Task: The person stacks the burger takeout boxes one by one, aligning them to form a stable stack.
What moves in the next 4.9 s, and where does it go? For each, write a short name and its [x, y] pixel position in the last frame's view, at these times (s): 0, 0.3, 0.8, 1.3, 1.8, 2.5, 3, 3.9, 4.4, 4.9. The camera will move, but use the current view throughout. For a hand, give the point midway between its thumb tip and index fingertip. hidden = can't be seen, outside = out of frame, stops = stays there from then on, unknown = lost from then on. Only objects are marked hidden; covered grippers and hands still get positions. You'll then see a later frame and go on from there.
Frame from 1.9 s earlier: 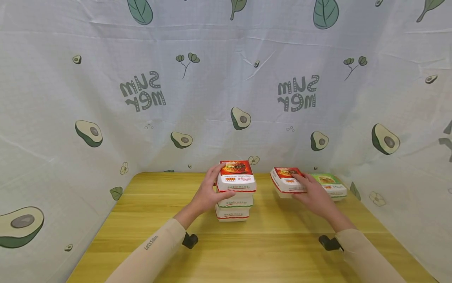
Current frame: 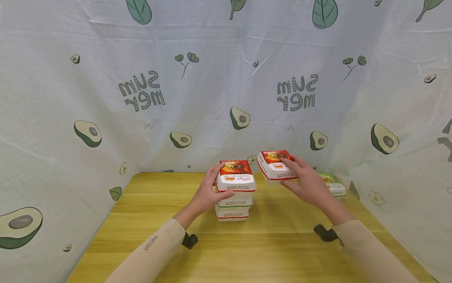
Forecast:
red and white burger box: [277, 167] [274, 165] [272, 161] [269, 159] [264, 159] [257, 160] [252, 161] [244, 161] [242, 161] [240, 161]
right hand: [291, 172] [289, 169] [286, 165] [283, 164] [278, 165] [270, 166] [265, 167] [256, 168] [257, 163] [256, 163]

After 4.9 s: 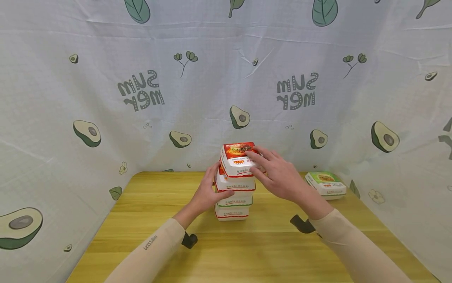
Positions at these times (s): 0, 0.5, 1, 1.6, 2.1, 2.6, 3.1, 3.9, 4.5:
left hand: [236, 176] [235, 176] [235, 176] [235, 176] [234, 177] [234, 177] [233, 173] [232, 163] [233, 163]

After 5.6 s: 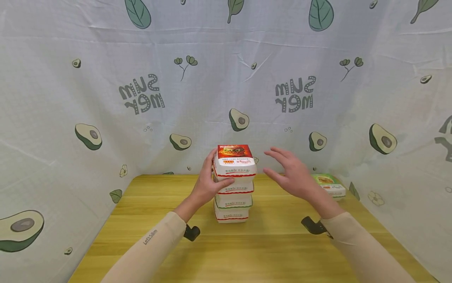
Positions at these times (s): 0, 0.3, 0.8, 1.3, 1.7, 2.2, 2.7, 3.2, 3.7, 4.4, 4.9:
green and white burger box: [328, 186] [328, 186] [328, 186] [328, 186] [328, 186] [328, 186] [320, 185] [321, 185] [304, 179] [300, 179] [293, 184]
right hand: [273, 162] [281, 164] [295, 168] [308, 171] [316, 174] [323, 178] [330, 181] [333, 186] [332, 189] [327, 190] [322, 194]

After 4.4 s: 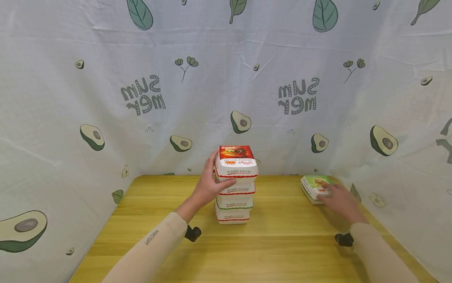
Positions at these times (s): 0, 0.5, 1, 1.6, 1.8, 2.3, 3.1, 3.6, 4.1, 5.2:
green and white burger box: [319, 189] [315, 193] [312, 195] [313, 194] [313, 194] [313, 194] [313, 195] [311, 194] [310, 191] [303, 184]
right hand: [331, 192] [327, 196] [326, 197] [324, 197] [324, 196] [325, 197] [325, 197] [324, 196] [322, 191] [316, 183]

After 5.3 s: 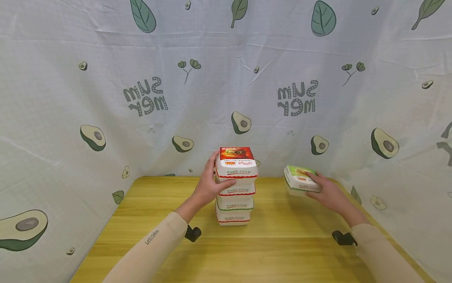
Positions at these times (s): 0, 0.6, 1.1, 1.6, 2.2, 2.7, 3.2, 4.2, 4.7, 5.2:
green and white burger box: [302, 181] [299, 174] [295, 170] [292, 168] [288, 164] [285, 161] [282, 156] [278, 149] [274, 146] [268, 145]
right hand: [315, 183] [312, 177] [309, 173] [307, 171] [303, 168] [300, 164] [297, 159] [293, 153] [290, 150] [282, 148]

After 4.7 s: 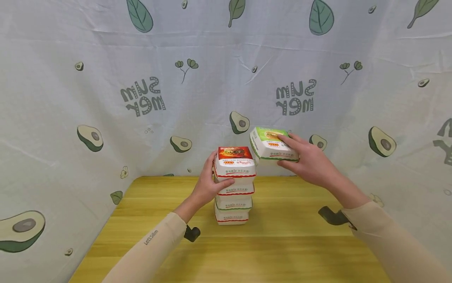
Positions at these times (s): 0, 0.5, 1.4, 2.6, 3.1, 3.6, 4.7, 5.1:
green and white burger box: [273, 145] [266, 144] [252, 144] [237, 144] stops
right hand: [288, 149] [280, 147] [265, 144] [249, 143] stops

